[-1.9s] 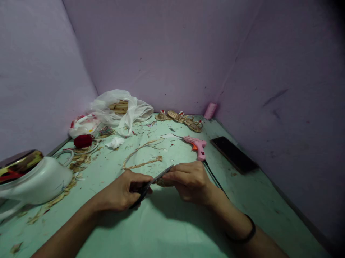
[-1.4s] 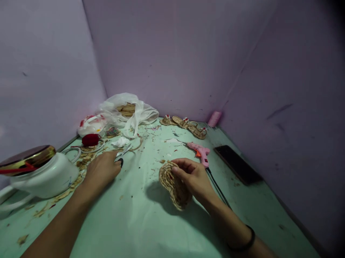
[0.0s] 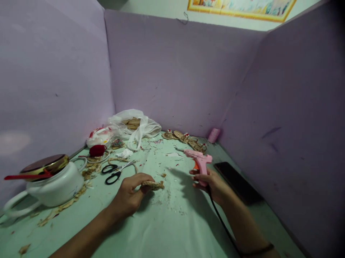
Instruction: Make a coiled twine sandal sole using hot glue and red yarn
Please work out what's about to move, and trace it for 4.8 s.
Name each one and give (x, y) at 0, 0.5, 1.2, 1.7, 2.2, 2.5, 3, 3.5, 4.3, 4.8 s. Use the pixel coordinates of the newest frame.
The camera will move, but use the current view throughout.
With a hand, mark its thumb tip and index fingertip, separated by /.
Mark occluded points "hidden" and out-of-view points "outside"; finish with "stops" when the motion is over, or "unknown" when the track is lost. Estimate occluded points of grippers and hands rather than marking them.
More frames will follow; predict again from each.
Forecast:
pink hot glue gun: (199, 161) (207, 190) (202, 194) (201, 195) (200, 196) (201, 184) (199, 164) (194, 177) stops
right hand: (195, 175)/(194, 171) (211, 205)/(200, 207) (205, 208)/(199, 208) (205, 208)/(199, 209) (204, 209)/(199, 208) (206, 198)/(195, 200) (202, 176)/(193, 177) (201, 190)/(191, 194) (200, 190)/(192, 193) (199, 191)/(194, 196)

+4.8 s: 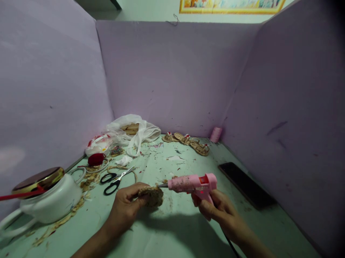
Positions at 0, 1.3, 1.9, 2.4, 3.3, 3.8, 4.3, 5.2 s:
coiled twine sandal sole: (152, 196) (158, 208) (157, 193) (167, 177) (166, 172) (166, 175) stops
pink hot glue gun: (195, 185) (201, 172) stops
left hand: (151, 197)/(155, 196) (155, 201)/(158, 209) (156, 195)/(161, 200) (156, 179)/(159, 166) (162, 174)/(164, 176) (161, 176)/(165, 180) (162, 178)/(168, 179) (165, 178)/(166, 181)
right hand: (200, 200)/(197, 205) (204, 178)/(206, 176) (162, 191)/(163, 189) (171, 181)/(168, 178) (169, 168)/(171, 171) (174, 176)/(173, 174) stops

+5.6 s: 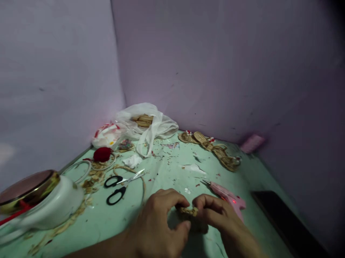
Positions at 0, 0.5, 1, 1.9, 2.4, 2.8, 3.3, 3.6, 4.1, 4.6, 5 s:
coiled twine sandal sole: (189, 214) (188, 216) (194, 216) (199, 221) (190, 211) (191, 223) (192, 229) (190, 231) (186, 228) (185, 229) (196, 218)
crumpled white tissue: (133, 161) (135, 160) (137, 161) (199, 202) (194, 198) (201, 199) (203, 203) (201, 202) (197, 200) (190, 203) (159, 177)
left hand: (182, 224)/(188, 212) (133, 160)/(136, 159) (133, 164)/(136, 160) (181, 203)/(200, 207) (179, 200)/(194, 199) (181, 201)/(202, 196) (180, 206)/(198, 201) (176, 206)/(197, 199) (175, 201)/(193, 199) (170, 200)/(188, 202) (149, 180)/(156, 178)
right hand: (196, 213)/(198, 215) (197, 211)/(200, 215) (199, 213)/(200, 214) (193, 207)/(196, 206) (189, 215)/(186, 193) (187, 203)/(194, 218) (193, 205)/(196, 223) (191, 205)/(192, 222) (187, 205)/(179, 210) (181, 206)/(177, 215) (200, 200)/(196, 210)

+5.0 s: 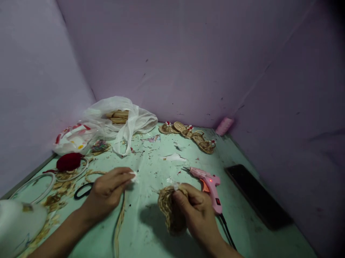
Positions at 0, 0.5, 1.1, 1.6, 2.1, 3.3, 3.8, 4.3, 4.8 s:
coiled twine sandal sole: (172, 209) (161, 215) (162, 213) (163, 212) (167, 207) (162, 209) (166, 213) (154, 213) (152, 207)
crumpled white tissue: (134, 176) (90, 162) stops
left hand: (126, 180)/(134, 177) (148, 193)/(150, 185) (126, 162)/(118, 174) (154, 198)/(163, 209) (155, 196)/(154, 206) (163, 199)/(166, 200) (164, 205)/(168, 209) (158, 196)/(157, 200) (154, 194)/(156, 196)
right hand: (175, 190)/(173, 200) (160, 204)/(158, 219) (162, 204)/(156, 218) (159, 206)/(154, 223) (167, 194)/(160, 196) (179, 187)/(169, 176) (171, 194)/(176, 199) (210, 172)/(216, 182) (210, 195)/(211, 193)

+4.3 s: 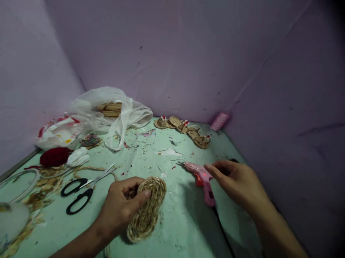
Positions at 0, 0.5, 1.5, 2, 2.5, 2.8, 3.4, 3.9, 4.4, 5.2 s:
coiled twine sandal sole: (147, 209) (145, 203) (149, 198) (149, 198) (150, 198) (153, 195) (152, 188) stops
pink hot glue gun: (202, 176) (202, 174) (209, 194) (210, 194) (211, 194) (222, 196) (219, 198) stops
left hand: (151, 192)/(151, 195) (147, 189)/(149, 191) (147, 192)/(148, 196) (147, 192)/(149, 196) (146, 194)/(148, 197) (142, 197)/(155, 197) (133, 186)/(152, 188) (133, 186)/(152, 187) (133, 188)/(150, 189) (139, 187)/(152, 187)
right hand: (205, 166)/(210, 176) (204, 189)/(205, 187) (213, 213)/(200, 203) unknown

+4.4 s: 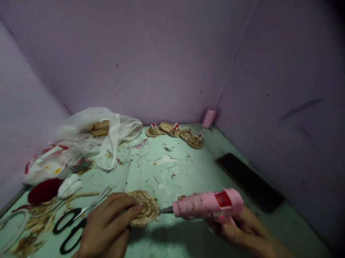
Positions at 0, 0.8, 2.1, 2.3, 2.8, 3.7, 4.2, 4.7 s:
coiled twine sandal sole: (143, 208) (142, 207) (124, 199) (118, 200) (135, 201) (157, 203) (162, 201) (163, 201)
pink hot glue gun: (211, 206) (213, 205) (192, 171) (190, 173) stops
left hand: (124, 212)/(143, 208) (129, 210)/(142, 207) (115, 204)/(123, 189) (113, 205)/(117, 199) (167, 205)/(174, 207) (161, 209)/(159, 209) (164, 208)/(160, 209) (164, 206)/(162, 208)
right hand: (219, 225)/(199, 214) (224, 223)/(207, 219) (197, 182)/(198, 182) (202, 185)/(200, 177) (181, 214)/(165, 183) (174, 203)/(167, 201) (175, 203)/(172, 203) (179, 204)/(173, 205)

